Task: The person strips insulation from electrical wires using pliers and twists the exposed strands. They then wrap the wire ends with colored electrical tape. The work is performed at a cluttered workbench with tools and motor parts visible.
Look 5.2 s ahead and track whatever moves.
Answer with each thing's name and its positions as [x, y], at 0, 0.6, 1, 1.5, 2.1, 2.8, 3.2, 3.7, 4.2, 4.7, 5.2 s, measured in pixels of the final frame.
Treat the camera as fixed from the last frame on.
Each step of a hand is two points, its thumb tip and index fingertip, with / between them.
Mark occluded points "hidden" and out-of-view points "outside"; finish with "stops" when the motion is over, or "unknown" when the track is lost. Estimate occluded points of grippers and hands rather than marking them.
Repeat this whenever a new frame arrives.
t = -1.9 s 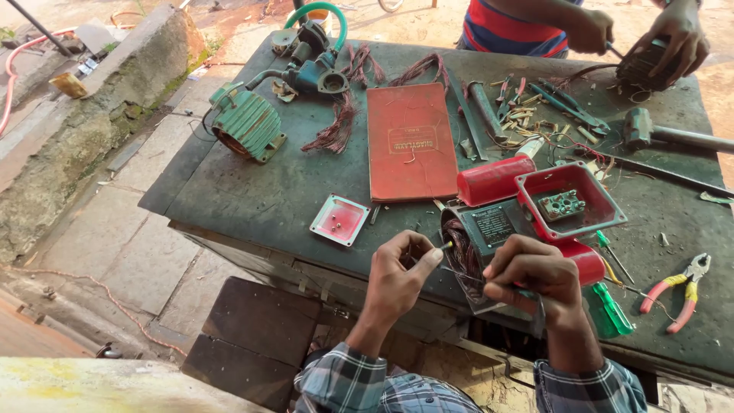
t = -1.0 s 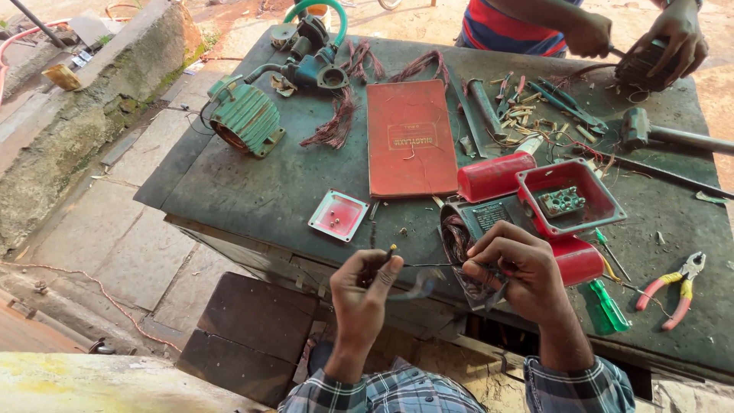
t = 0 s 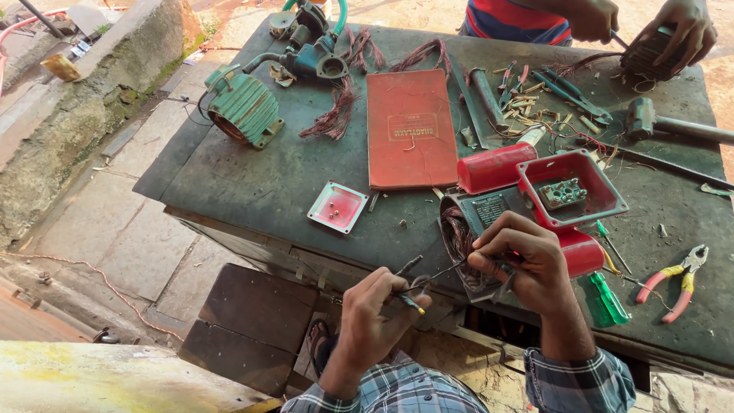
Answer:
grey cable with yellow and black wire ends: [401, 294] [350, 276] [384, 310] [379, 315] [366, 326] [371, 307] [377, 337] [353, 331] [347, 333] [349, 324] [348, 348]
left hand: [430, 300]/[405, 293] [375, 271]/[370, 281] [379, 277]/[387, 275] [409, 318]/[393, 306] [369, 287]/[368, 283] [381, 299]/[381, 293] [410, 341]/[386, 336] [357, 299]/[353, 283] [340, 291]/[334, 293] [351, 305]/[351, 297] [364, 338]/[351, 338]
right hand: [470, 261]/[480, 256] [463, 275]/[474, 268] [472, 271]/[484, 266] [459, 270]/[470, 263] [466, 277]/[479, 269] [470, 270]/[482, 264] [466, 266]/[476, 259] [466, 269]/[477, 263] [469, 272]/[482, 266] [472, 266]/[485, 262] [465, 265]/[478, 259]

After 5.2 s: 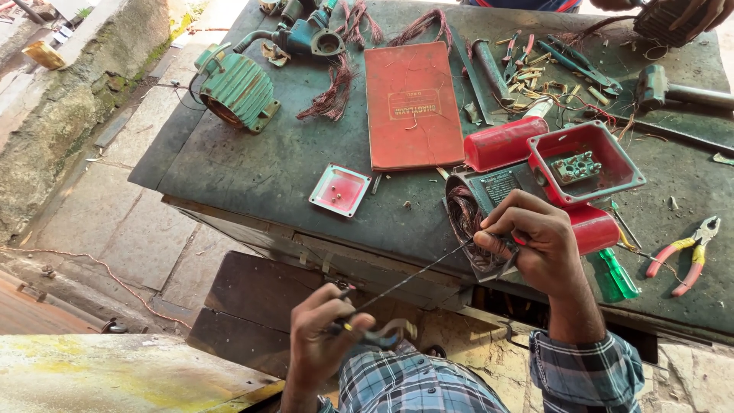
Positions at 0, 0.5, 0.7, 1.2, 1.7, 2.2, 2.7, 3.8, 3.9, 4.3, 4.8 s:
grey cable with yellow and black wire ends: [356, 332] [325, 293] [338, 314] [332, 296] [340, 329] [331, 298] [348, 328] [335, 327] [341, 334] [336, 313] [334, 302]
short dark cable piece with red and black wires: [513, 247] [517, 244] [518, 244] [515, 246] [512, 239] [519, 241] [524, 236] [531, 239] [531, 238] [524, 234] [518, 285]
left hand: [372, 321]/[358, 322] [334, 292]/[327, 287] [323, 286]/[325, 289] [341, 284]/[341, 278] [332, 311]/[335, 310] [330, 272]/[332, 274] [370, 339]/[356, 331] [311, 297]/[317, 296] [312, 301]/[322, 296] [329, 319]/[338, 310] [349, 312]/[354, 298]
right hand: [476, 242]/[489, 235] [480, 238]/[493, 233] [483, 238]/[497, 235] [479, 240]/[495, 236] [477, 236]/[493, 231] [486, 235]/[502, 230] [490, 231]/[504, 226] [495, 231]/[509, 228] [496, 229]/[510, 224] [495, 225]/[507, 222] [491, 270]/[476, 255]

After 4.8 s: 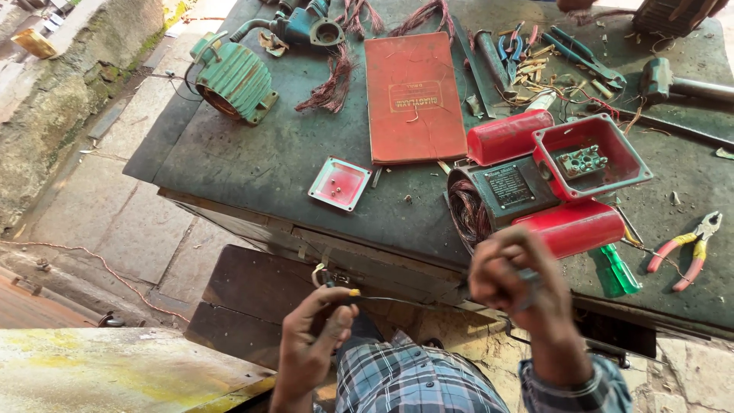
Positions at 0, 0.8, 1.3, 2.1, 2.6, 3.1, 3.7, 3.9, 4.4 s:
grey cable with yellow and black wire ends: [333, 298] [345, 316] [362, 295] [367, 311] [391, 328] [403, 350] [372, 322] [394, 329] [369, 329]
short dark cable piece with red and black wires: [522, 283] [447, 325] [420, 338] [433, 379] [463, 373] [478, 343] [480, 376] [483, 367] [430, 356]
left hand: [348, 309]/[353, 294] [411, 328]/[415, 314] [376, 306]/[379, 299] [383, 307]/[384, 311] [410, 323]/[407, 323] [434, 347]/[422, 341] [388, 325]/[388, 319] [400, 346]/[404, 349] [394, 321]/[395, 324]
right hand: [494, 267]/[478, 252] [434, 314]/[436, 314] [418, 328]/[426, 342] [422, 374]/[431, 380] [443, 369]/[439, 364] [471, 304]/[463, 328] [462, 354]/[445, 370] [469, 339]/[444, 344] [438, 348]/[422, 340]

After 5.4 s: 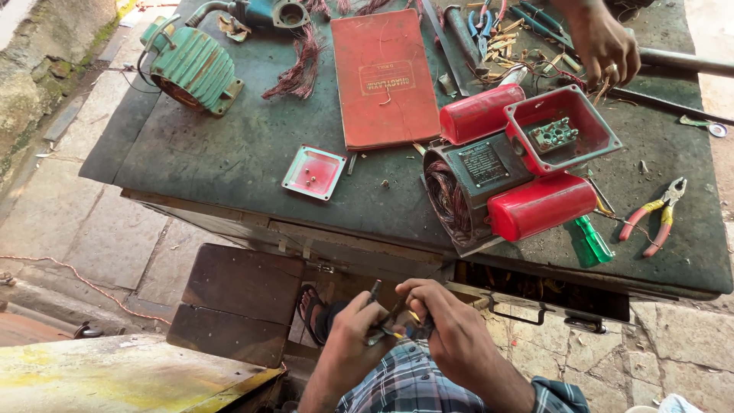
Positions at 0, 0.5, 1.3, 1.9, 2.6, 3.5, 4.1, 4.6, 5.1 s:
grey cable with yellow and black wire ends: [381, 330] [351, 303] [362, 307] [374, 332] [376, 287] [387, 305] [387, 308] [388, 316] [375, 309]
short dark cable piece with red and black wires: [425, 326] [413, 331] [402, 348] [421, 329] [462, 326] [472, 316] [447, 339] hidden hidden
left hand: [404, 334]/[388, 323] [382, 292]/[373, 294] [374, 297]/[371, 296] [396, 350]/[386, 331] [389, 295]/[390, 291] [395, 287]/[390, 285] [390, 285]/[383, 286] [391, 292]/[381, 294] [388, 291]/[378, 294]
right hand: [424, 308]/[407, 294] [415, 314]/[410, 318] [405, 340]/[400, 340] [424, 323]/[415, 317] [457, 329]/[461, 320] [461, 312]/[462, 313] [449, 337]/[448, 333] [457, 358]/[465, 355] [467, 363]/[477, 362]

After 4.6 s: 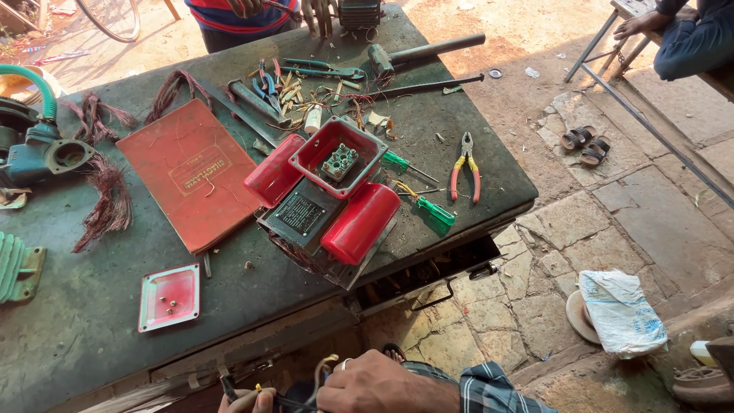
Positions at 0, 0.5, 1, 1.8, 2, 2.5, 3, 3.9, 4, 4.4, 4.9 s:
grey cable with yellow and black wire ends: [281, 399] [265, 401] [281, 390] [277, 380] [282, 381] [301, 371] [281, 366] [232, 356] [229, 357] [215, 385] [226, 386]
short dark cable piece with red and black wires: hidden hidden hidden [368, 372] [382, 371] [406, 348] [550, 249] [387, 270] [380, 276] [370, 299] [431, 321]
left hand: [270, 375]/[267, 380] [268, 375]/[264, 382] [267, 370]/[270, 374] [301, 379]/[303, 377] [308, 384]/[312, 384] [326, 388]/[322, 390] [266, 367]/[267, 363] [244, 349]/[252, 349] [242, 350]/[249, 350] [228, 377]/[237, 373] [240, 382]/[249, 376]
right hand: [325, 412]/[335, 402] [333, 412]/[345, 402] [327, 401]/[341, 391] [362, 370]/[377, 362] [375, 372]/[387, 358] [412, 343]/[416, 332] [538, 230]/[538, 228] [405, 292]/[390, 281] [406, 293]/[389, 284] [400, 309]/[387, 296] [438, 317]/[438, 306]

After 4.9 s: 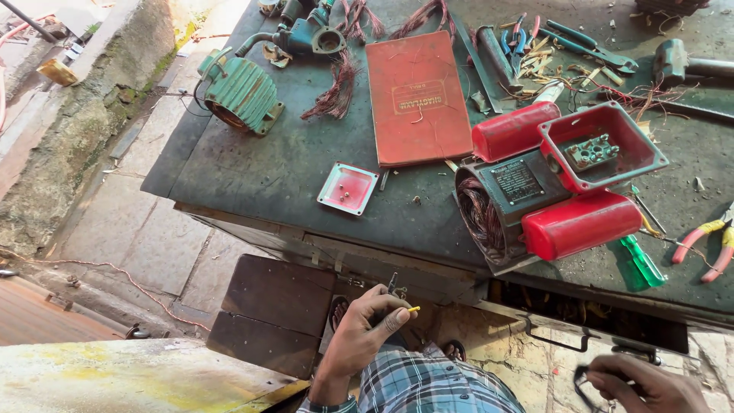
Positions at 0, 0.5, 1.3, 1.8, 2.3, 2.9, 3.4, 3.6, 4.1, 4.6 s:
grey cable with yellow and black wire ends: [396, 307] [406, 315] [480, 333] [493, 349] [494, 354] [495, 358] [501, 351] [492, 358] [479, 356] [482, 332]
left hand: [411, 313]/[414, 312] [411, 320]/[416, 317] [498, 352]/[505, 339] [506, 366]/[508, 353] [499, 366]/[500, 362] [505, 362]/[507, 356] [509, 351]/[498, 345] [495, 331]/[496, 346] [484, 324]/[484, 339] [480, 315]/[476, 334]
right hand: [592, 383]/[597, 373] outside [538, 376]/[539, 343] [527, 358]/[525, 343] [520, 357]/[517, 353] [526, 365]/[529, 393] [520, 366]/[514, 379] [500, 372]/[506, 379] [473, 389]/[496, 396] [485, 343]/[493, 323]

